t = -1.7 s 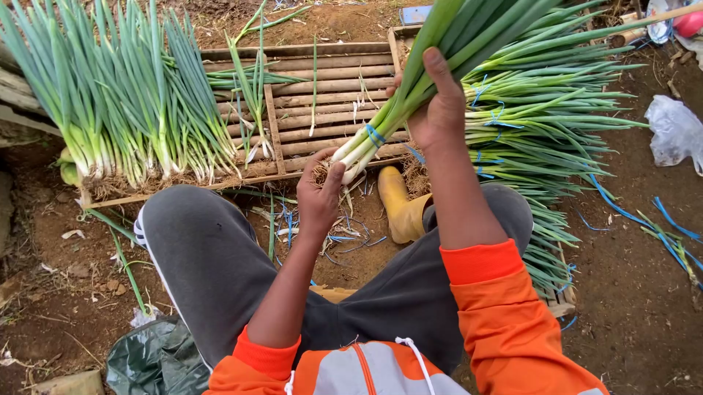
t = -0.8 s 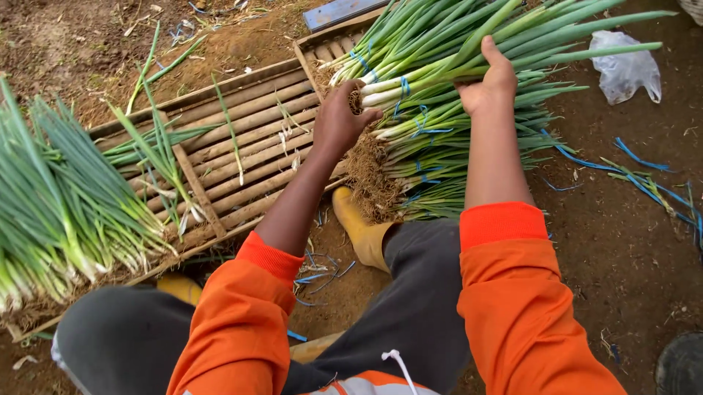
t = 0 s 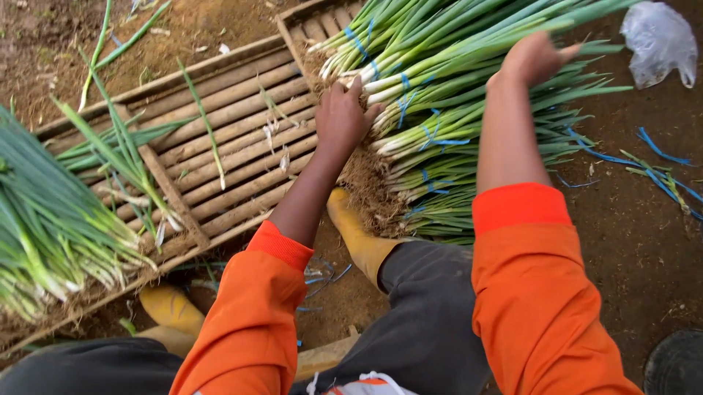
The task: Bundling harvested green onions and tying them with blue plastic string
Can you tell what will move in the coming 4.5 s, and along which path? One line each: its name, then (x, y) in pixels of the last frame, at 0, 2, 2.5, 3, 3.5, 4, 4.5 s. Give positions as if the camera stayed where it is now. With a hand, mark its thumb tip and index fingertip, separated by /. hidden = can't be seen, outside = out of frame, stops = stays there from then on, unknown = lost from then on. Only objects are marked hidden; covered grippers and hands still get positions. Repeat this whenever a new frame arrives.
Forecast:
tied green onion bundle: (467, 57) hidden hidden hidden (427, 51) stops
blue plastic string: hidden (241, 288) (239, 284) (215, 283) (157, 301) (70, 275) outside
left hand: (380, 108)/(357, 78) (280, 286)/(281, 286) (263, 283)/(263, 285) (202, 294)/(202, 293) (132, 331)/(132, 328) outside outside

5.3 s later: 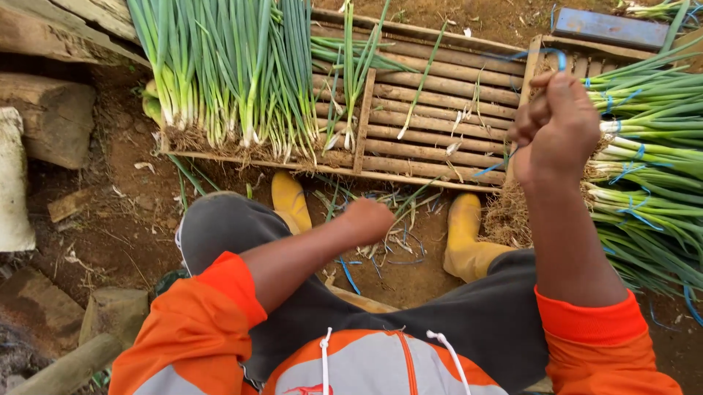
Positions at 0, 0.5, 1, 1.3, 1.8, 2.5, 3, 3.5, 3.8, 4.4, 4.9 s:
blue plastic string: (552, 53) (560, 57) (540, 64) (538, 67) (474, 142) (444, 163) (433, 157) (445, 168) (444, 166) (436, 167) (460, 150)
small bunch of green onions: (353, 79) (353, 79) (357, 71) (363, 70) (378, 87) (501, 137) (490, 135) (508, 141) (511, 142) (516, 146) (533, 138)
left hand: (375, 219)/(371, 227) (356, 140)/(350, 135) (353, 136)/(345, 132) (352, 131)/(350, 131) (383, 154)/(383, 152) (456, 200)/(455, 176) (431, 185)/(451, 181) (456, 201)/(457, 206) (459, 204)/(444, 179) (444, 196)/(448, 196) (406, 187)/(413, 185)
right hand: (554, 77)/(534, 89) (553, 70)/(548, 67) (534, 75)/(528, 71) (532, 79)/(528, 76) (454, 147)/(470, 111) (468, 127)/(455, 158) (454, 136)/(442, 166) (464, 128)/(457, 166) (463, 132)/(448, 170) (459, 135)/(441, 171) (508, 113)/(481, 148)

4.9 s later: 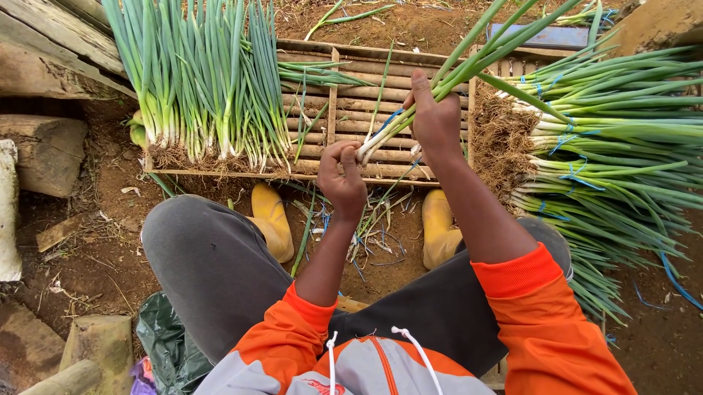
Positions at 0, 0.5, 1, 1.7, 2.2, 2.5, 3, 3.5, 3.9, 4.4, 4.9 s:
blue plastic string: (393, 116) (372, 139) (372, 142) (374, 149) (370, 133) (405, 93) (389, 123) (362, 154) (371, 125) (381, 89) (389, 66)
small bunch of green onions: (439, 88) (402, 98) (402, 100) (394, 104) (412, 100) (436, 93) (410, 98) (382, 101) (368, 88) (406, 57) (415, 35)
left hand: (349, 149)/(356, 149) (388, 153)/(392, 159) (395, 160)/(401, 162) (401, 163)/(393, 170) (396, 157)/(397, 174) (412, 176)/(400, 193) (405, 163)/(412, 164) (381, 151)/(396, 149) (373, 145)/(386, 161) (361, 138)/(384, 145) (294, 136)/(276, 128)
right hand: (418, 72)/(405, 106) (362, 106)/(372, 140) (369, 103)/(377, 138) (360, 116)/(373, 145) (373, 100)/(383, 130) (418, 73)/(417, 90) (383, 100)/(394, 108) (367, 149)/(373, 158) (364, 135)/(376, 143) (399, 74)/(393, 85) (408, 46)/(403, 58)

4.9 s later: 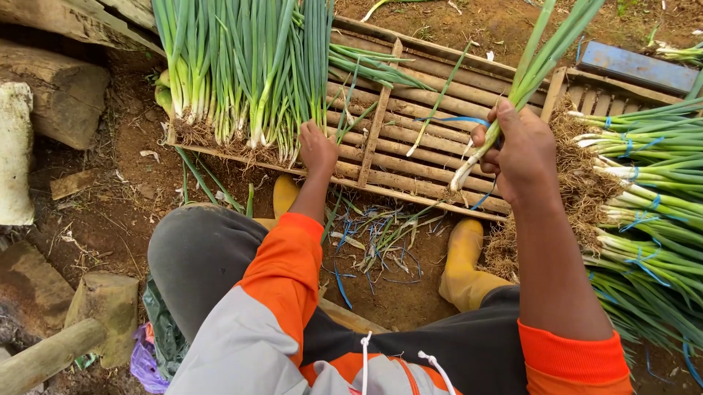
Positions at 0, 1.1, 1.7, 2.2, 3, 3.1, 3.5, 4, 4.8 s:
blue plastic string: (475, 121) (497, 150) (489, 165) (454, 184) (462, 173) (463, 172) (458, 181) (466, 153) (447, 177)
small bunch of green onions: (521, 93) (547, 117) (539, 133) (515, 144) (466, 115) (472, 115) (451, 112) (420, 106) (424, 102)
left hand: (332, 139)/(314, 126) (351, 135)/(351, 135) (409, 141)/(408, 163) (421, 175)/(425, 186) (444, 178)/(445, 163) (446, 180)/(447, 164) (440, 188)/(446, 166) (427, 159)/(423, 166) (434, 158)/(426, 165)
right hand: (507, 105)/(495, 115) (523, 134)/(512, 142) (515, 155)/(499, 157) (474, 176)/(459, 174) (454, 169)/(454, 144) (457, 171)/(464, 142) (446, 171)/(454, 154) (476, 173)/(471, 165) (465, 171)/(455, 162)

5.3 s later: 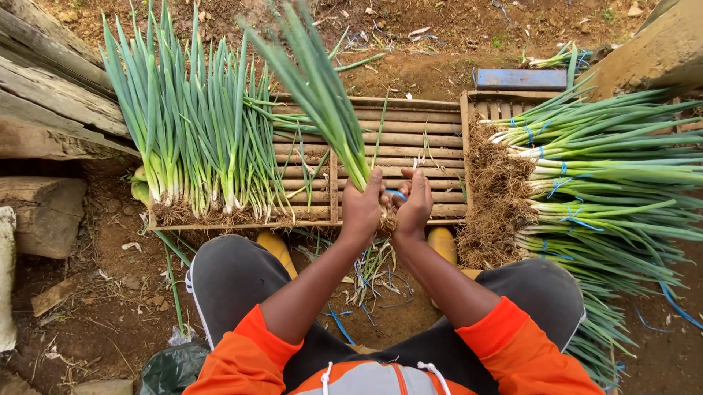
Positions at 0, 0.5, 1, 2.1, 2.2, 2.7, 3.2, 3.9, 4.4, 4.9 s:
blue plastic string: (397, 194) (393, 202) hidden (392, 196) (396, 211) hidden hidden (394, 199) (392, 205) (389, 211)
small bunch of green onions: (343, 132) (346, 138) (375, 137) (365, 144) (370, 147) (387, 151) (393, 144) (388, 147) (390, 151) (454, 169)
left hand: (374, 170)/(376, 177) (379, 169)/(379, 177) (387, 189)/(384, 193) (369, 190)/(362, 194) (365, 197)/(359, 199) (380, 193)/(375, 195) (384, 186)/(377, 193) (380, 194)/(370, 200) (380, 200)/(372, 201) (401, 217)/(386, 227)
right hand: (421, 173)/(404, 172) (402, 177)/(392, 178) (369, 182)/(367, 182) (400, 214)/(404, 214) (398, 223)/(401, 224) (371, 196)/(371, 205) (377, 186)/(373, 196) (388, 207)/(385, 208) (383, 196)/(387, 195) (382, 196)/(390, 193)

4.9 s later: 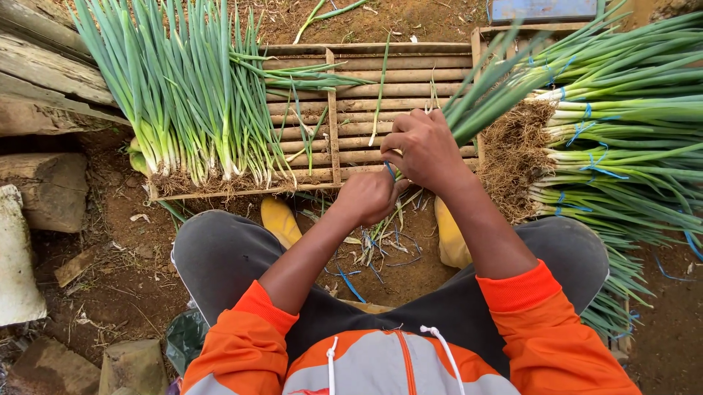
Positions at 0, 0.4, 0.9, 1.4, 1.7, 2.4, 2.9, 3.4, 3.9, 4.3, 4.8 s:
blue plastic string: (390, 170) (380, 152) (380, 145) (380, 158) (382, 154) (405, 145) (390, 157) (383, 181) (377, 165) stops
small bunch of green onions: (461, 118) (426, 109) (421, 115) (415, 111) (408, 108) (389, 101) (371, 106) (362, 123) (364, 134) (355, 140) (365, 142)
left hand: (403, 175)/(388, 187) (398, 164)/(394, 174) (391, 159)/(404, 181) (390, 159)/(404, 189) (393, 149)/(401, 156) (384, 148)/(381, 149) (373, 141)/(376, 150) (368, 159)/(362, 170) (376, 165)/(369, 177) (369, 167)/(363, 175) (371, 167)/(361, 164)
right hand: (381, 154)/(390, 150) (480, 92)/(471, 93) (402, 133)/(361, 146) (382, 138)/(373, 145) (390, 141)/(385, 144) (386, 151)/(387, 154) (386, 163)/(386, 159) (376, 172)/(370, 177) (377, 172)/(377, 169) stops

